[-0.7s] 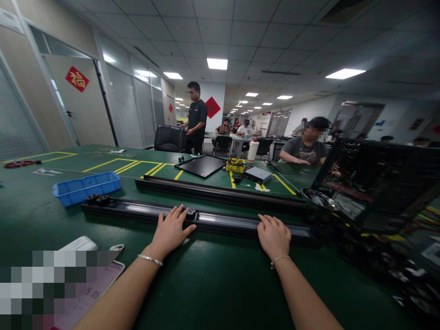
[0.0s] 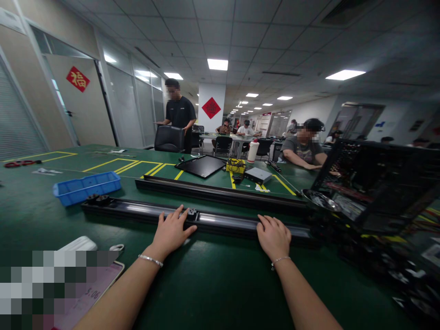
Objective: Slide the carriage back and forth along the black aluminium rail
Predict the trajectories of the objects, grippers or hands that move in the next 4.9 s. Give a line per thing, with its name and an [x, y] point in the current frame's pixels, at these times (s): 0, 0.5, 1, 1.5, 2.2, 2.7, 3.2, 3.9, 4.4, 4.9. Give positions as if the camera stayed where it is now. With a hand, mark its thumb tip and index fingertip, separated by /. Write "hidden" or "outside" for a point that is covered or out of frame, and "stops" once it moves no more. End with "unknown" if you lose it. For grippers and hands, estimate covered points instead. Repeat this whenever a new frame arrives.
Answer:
left hand: [194, 226]/[188, 210] [195, 227]/[189, 210] [194, 227]/[189, 211] [194, 226]/[190, 212] [197, 230]/[195, 214] [198, 228]/[196, 216] [199, 230]/[197, 215] [199, 230]/[198, 215] stops
right hand: [262, 224]/[258, 217] [261, 224]/[259, 217] [261, 224]/[259, 217] [261, 224]/[258, 217] [261, 224]/[258, 217] [261, 224]/[258, 217] [261, 224]/[258, 217] [262, 224]/[259, 217] [255, 224]/[251, 217] [240, 230]/[235, 220]

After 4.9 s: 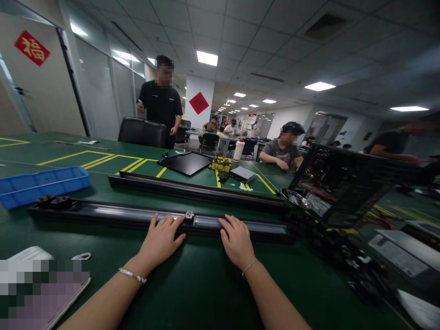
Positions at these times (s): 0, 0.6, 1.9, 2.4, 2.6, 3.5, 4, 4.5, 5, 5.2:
small black wheeled carriage: [189, 217] [189, 217] [197, 219] [198, 219] [198, 220] [199, 219] [201, 220] [201, 219] [206, 220] [207, 220]
left hand: [183, 233]/[184, 217] [184, 235]/[187, 221] [188, 243]/[194, 221] stops
right hand: [223, 230]/[219, 220] [207, 243]/[204, 225] [203, 243]/[194, 223] [201, 242]/[194, 223] [199, 240]/[193, 222] [201, 237]/[193, 222] [204, 238]/[196, 222] [205, 237]/[197, 222] [211, 238]/[200, 223] [211, 237]/[201, 223]

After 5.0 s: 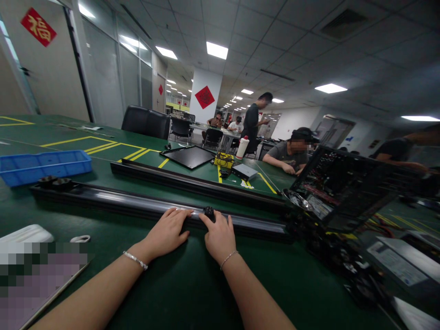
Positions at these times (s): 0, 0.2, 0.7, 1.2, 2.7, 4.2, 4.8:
small black wheeled carriage: [208, 212] [209, 212] [212, 213] [213, 213] [216, 214] [226, 215] [230, 215]
right hand: [210, 231]/[200, 215] [210, 230]/[201, 216] [212, 230]/[203, 216] [213, 227]/[204, 216] [215, 227]/[208, 217] [225, 229]/[217, 218] [229, 229]/[221, 220]

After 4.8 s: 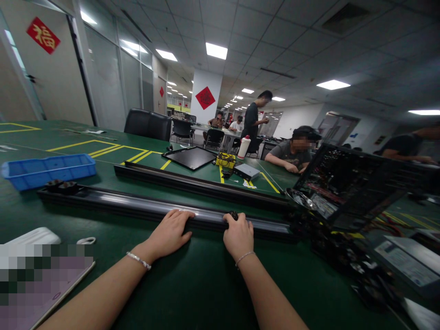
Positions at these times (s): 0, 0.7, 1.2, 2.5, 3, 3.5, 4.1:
right hand: [232, 229]/[224, 220] [229, 217]/[232, 205] [231, 217]/[232, 214] [235, 218]/[236, 215] [235, 218]/[236, 214] [237, 216]/[238, 215] [237, 217]/[241, 207]

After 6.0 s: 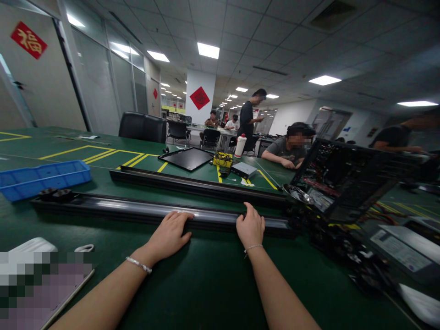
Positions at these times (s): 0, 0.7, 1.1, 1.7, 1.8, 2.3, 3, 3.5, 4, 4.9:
right hand: [244, 217]/[245, 204] [245, 217]/[245, 204] [245, 217]/[246, 203] [248, 218]/[247, 203] [248, 217]/[248, 203] [249, 217]/[248, 204] [252, 218]/[251, 204] [254, 218]/[252, 204] [255, 218]/[253, 204] [258, 219]/[257, 204]

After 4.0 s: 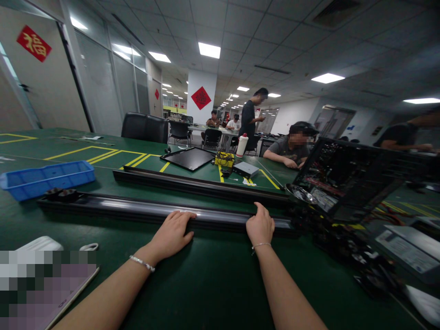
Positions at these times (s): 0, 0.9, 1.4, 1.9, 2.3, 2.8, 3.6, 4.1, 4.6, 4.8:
right hand: [257, 218]/[255, 204] [260, 218]/[259, 204] [260, 219]/[259, 204] [261, 218]/[259, 204] [261, 219]/[260, 204] [264, 219]/[264, 204] [266, 219]/[265, 205] [268, 219]/[269, 205] stops

